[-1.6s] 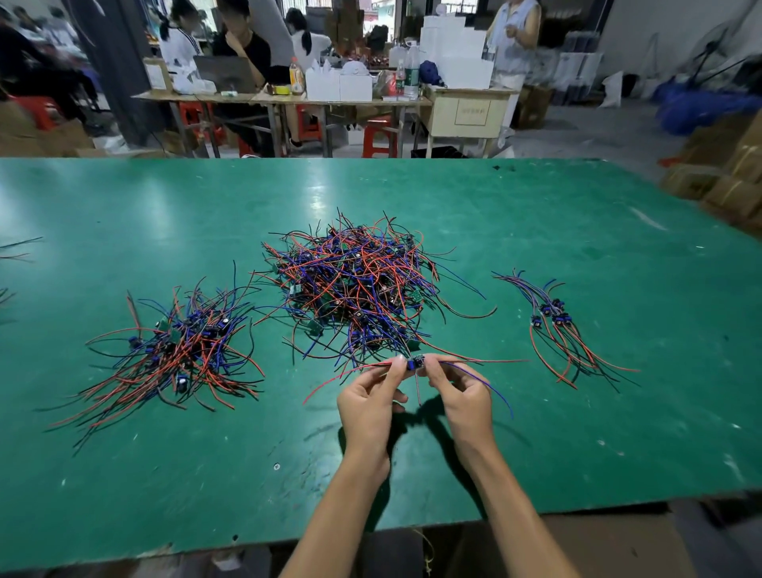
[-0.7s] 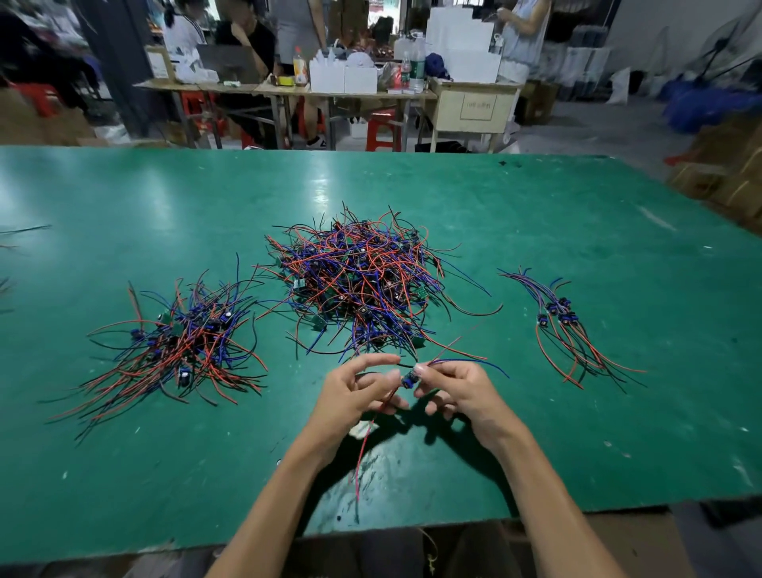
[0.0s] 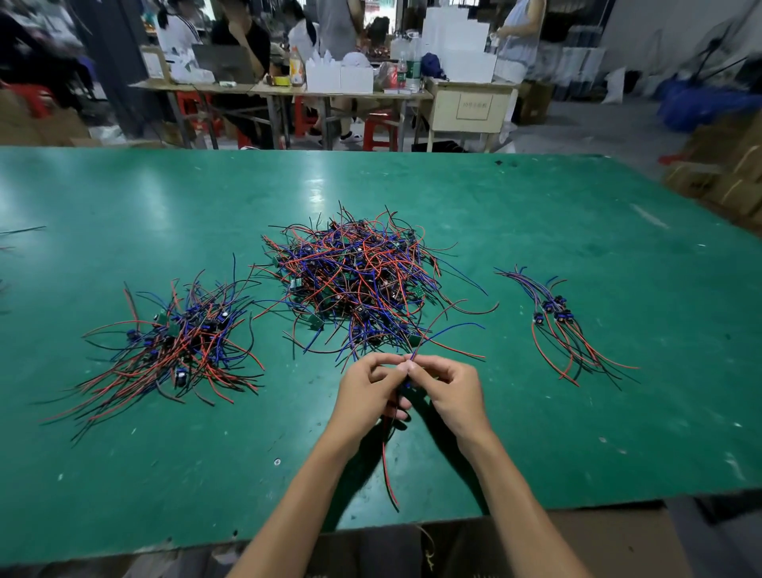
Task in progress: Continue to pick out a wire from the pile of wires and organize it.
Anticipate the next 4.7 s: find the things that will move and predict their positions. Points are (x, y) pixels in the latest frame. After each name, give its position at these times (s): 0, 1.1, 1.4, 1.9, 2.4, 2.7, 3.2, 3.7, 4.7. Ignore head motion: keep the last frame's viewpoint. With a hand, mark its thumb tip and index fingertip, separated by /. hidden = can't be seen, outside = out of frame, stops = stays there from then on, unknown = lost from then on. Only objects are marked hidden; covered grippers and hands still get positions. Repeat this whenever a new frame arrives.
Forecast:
wire assembly with small circuit board: (408, 384) (402, 385) (405, 385) (412, 382) (412, 383) (416, 384) (415, 384) (415, 375) (425, 360)
left hand: (406, 365)/(404, 364) (401, 371)/(409, 376) (406, 373)/(415, 376) (410, 378)/(418, 384) (412, 381)/(418, 389) (416, 383)/(422, 392) (414, 383)/(420, 389) (413, 379)/(418, 375) (371, 368)/(369, 373)
right hand: (406, 363)/(403, 360) (406, 367)/(405, 366) (409, 367)/(400, 363) (435, 337)/(421, 336) (448, 330)/(438, 331) (453, 330)/(451, 334) (452, 326)/(445, 327) (418, 359)/(410, 359) (449, 339)/(441, 341)

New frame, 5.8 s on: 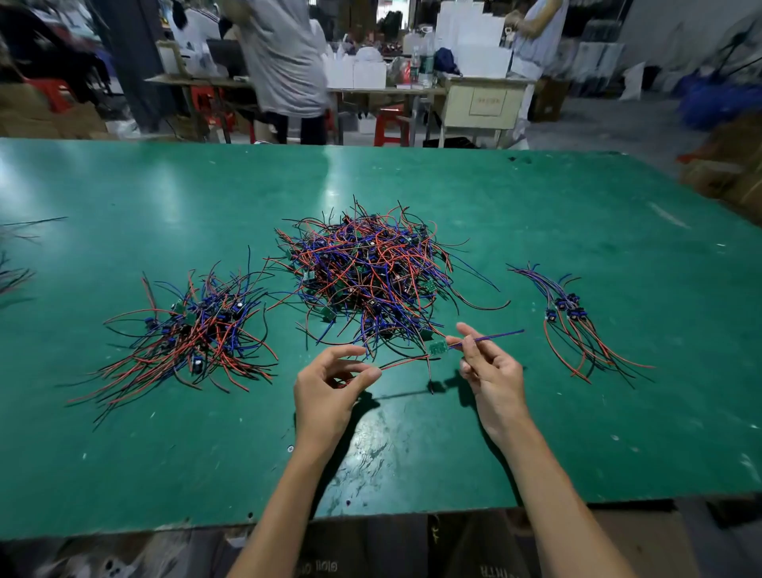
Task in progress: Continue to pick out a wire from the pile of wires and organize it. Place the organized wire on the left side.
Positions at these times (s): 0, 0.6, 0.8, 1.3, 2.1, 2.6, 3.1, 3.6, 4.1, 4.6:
wire assembly with small circuit board: (437, 349) (440, 356) (437, 355) (440, 358) (549, 300) hidden hidden hidden hidden hidden
wire assembly with small circuit board: hidden hidden hidden hidden hidden hidden (406, 359) (365, 352) hidden hidden
wire assembly with small circuit board: hidden hidden hidden hidden hidden hidden hidden hidden (443, 368) (397, 374)
left hand: (382, 372)/(365, 352) (375, 359)/(360, 347) (374, 357)/(359, 347) (397, 360)/(387, 350) (340, 349)/(347, 347) (343, 353)/(351, 350) (396, 361)/(398, 360) (356, 354)/(355, 349) (249, 336)/(213, 353) (375, 337)/(397, 351)
right hand: (465, 339)/(458, 327) (467, 337)/(461, 334) (467, 335)/(459, 337) (466, 337)/(459, 337) (542, 261)/(538, 274) (424, 339)/(423, 324) (408, 365)/(410, 350) (398, 383)/(399, 332) (430, 360)/(431, 362) (414, 373)/(412, 374)

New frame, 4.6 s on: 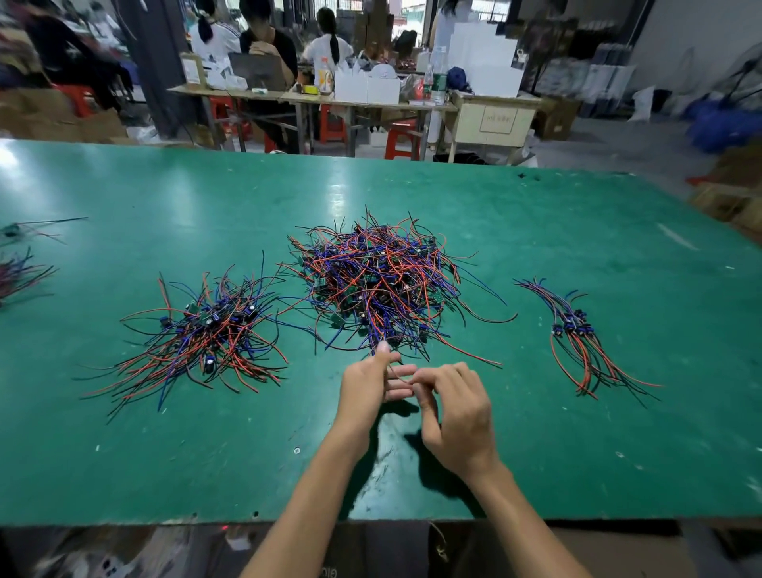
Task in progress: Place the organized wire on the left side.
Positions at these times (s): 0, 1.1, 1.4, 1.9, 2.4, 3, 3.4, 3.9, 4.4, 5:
wire assembly with small circuit board: (405, 380) (417, 372) (426, 374) (411, 363) (427, 370) (429, 376) (429, 381) (419, 392) (417, 398) (443, 372)
left hand: (384, 343)/(405, 358) (402, 373)/(410, 378) (417, 365)/(430, 375) (412, 347)/(419, 355) (422, 373)/(434, 379) (438, 373)/(441, 369) (433, 375)/(435, 381) (437, 381)/(437, 386) (439, 388)/(438, 393) (423, 373)/(421, 356)
right hand: (421, 380)/(420, 381) (433, 362)/(428, 368) (434, 362)/(432, 367) (411, 396)/(413, 372) (431, 354)/(421, 368) (437, 362)/(432, 367) (440, 366)/(423, 367) (460, 356)/(443, 360) (493, 346)/(475, 343) (461, 349)/(447, 352)

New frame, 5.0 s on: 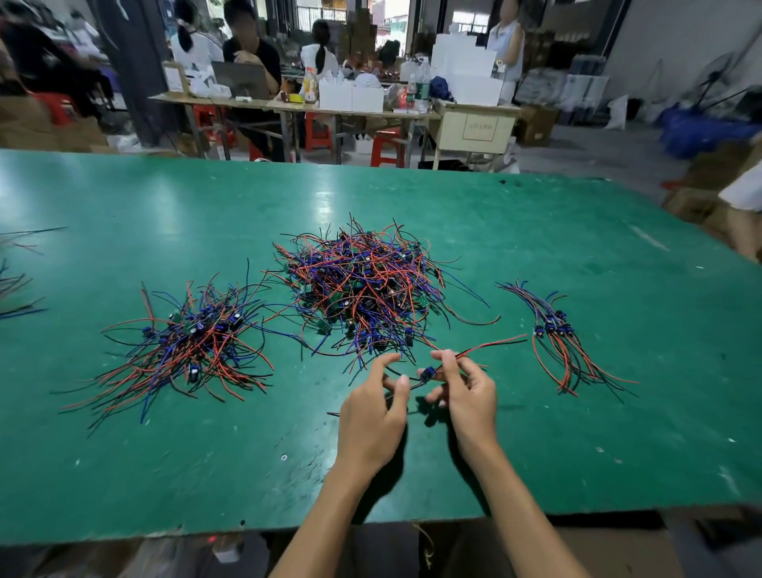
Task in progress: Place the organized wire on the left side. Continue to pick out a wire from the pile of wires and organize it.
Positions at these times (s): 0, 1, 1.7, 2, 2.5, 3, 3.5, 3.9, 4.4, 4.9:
wire assembly with small circuit board: (427, 374) (441, 368) (474, 348) (477, 354) (459, 353) (461, 362) (465, 355) (477, 335) (551, 307) (523, 319)
left hand: (407, 376)/(405, 359) (418, 380)/(415, 386) (410, 379)/(409, 390) (402, 377)/(401, 387) (378, 367)/(376, 367) (376, 370)/(374, 364) (377, 366)/(375, 368) (372, 361)/(357, 359) (353, 364)/(361, 361) (359, 368)/(366, 362)
right hand: (444, 351)/(431, 355) (426, 375)/(438, 348) (463, 355)/(481, 331) (463, 360)/(483, 339) (470, 345)/(461, 346) (474, 350)/(465, 337) (482, 345)/(470, 343) (491, 328)/(480, 327) (562, 312)/(548, 303) (519, 307)/(500, 302)

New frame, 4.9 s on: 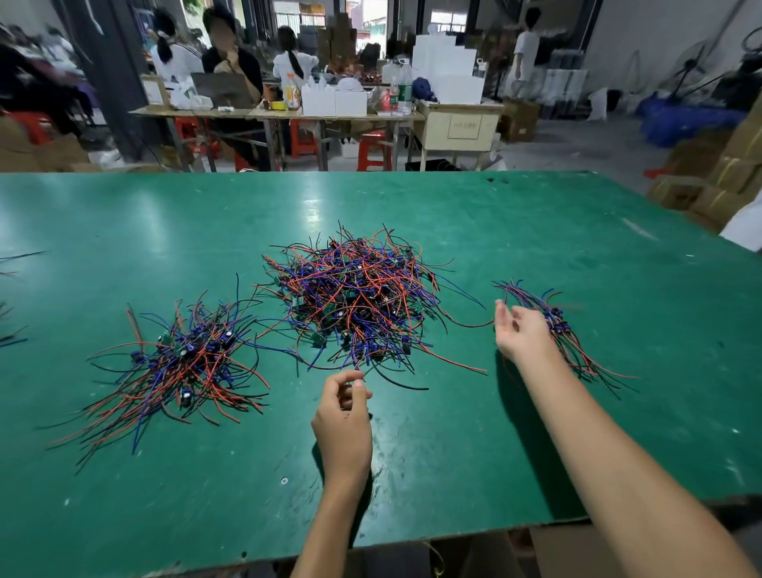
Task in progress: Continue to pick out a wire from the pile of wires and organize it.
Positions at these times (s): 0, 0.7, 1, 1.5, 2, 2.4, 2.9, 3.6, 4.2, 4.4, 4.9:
left hand: (356, 382)/(364, 376) (363, 384)/(370, 378) (365, 385)/(374, 379) (367, 386)/(377, 379) (367, 386)/(376, 380) (367, 386)/(376, 380) (367, 388)/(377, 380) (369, 388)/(378, 383) (366, 389)/(377, 382) (367, 388)/(376, 384) (385, 373)/(407, 393)
right hand: (514, 308)/(496, 304) (517, 347)/(519, 348) (490, 331)/(500, 329) (536, 352)/(523, 320) (538, 338)/(533, 327) (547, 371)/(555, 358) (552, 357)/(547, 341) (492, 338)/(510, 330) (439, 318)/(445, 326) (454, 334)/(455, 347) (403, 394)/(407, 397)

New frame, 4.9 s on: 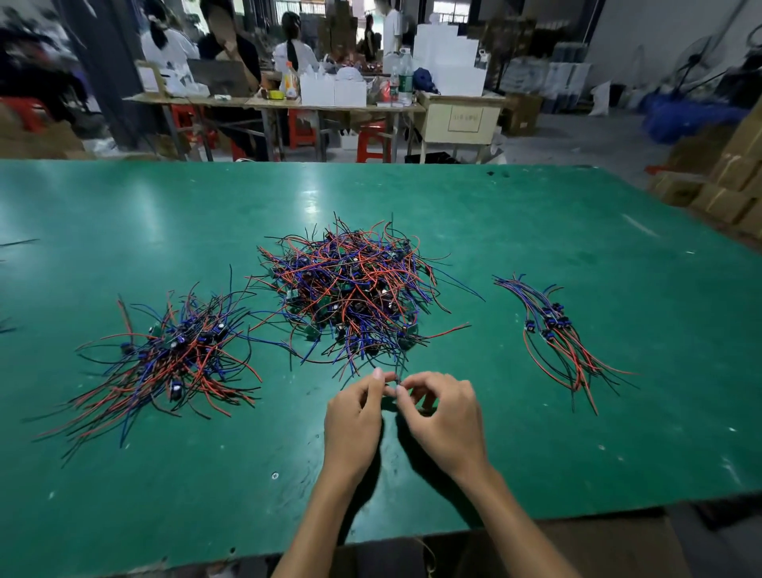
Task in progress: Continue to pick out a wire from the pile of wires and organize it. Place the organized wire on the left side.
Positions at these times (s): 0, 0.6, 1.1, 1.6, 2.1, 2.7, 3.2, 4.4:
wire assembly with small circuit board: (392, 386) (444, 385) (398, 372) (384, 389) (382, 392) (355, 391) (213, 327) hidden
left hand: (380, 368)/(401, 388) (365, 380)/(375, 391) (360, 366)/(392, 385) (376, 375)/(387, 374) (370, 376)/(373, 385) (347, 367)/(356, 361) (253, 341)/(250, 322) (391, 331)/(407, 336)
right hand: (397, 390)/(402, 392) (428, 369)/(429, 379) (396, 345)/(384, 360) (400, 372)/(388, 383) (400, 320)/(389, 355) (417, 327)/(401, 338) (413, 356)/(410, 346) (419, 362)/(419, 360)

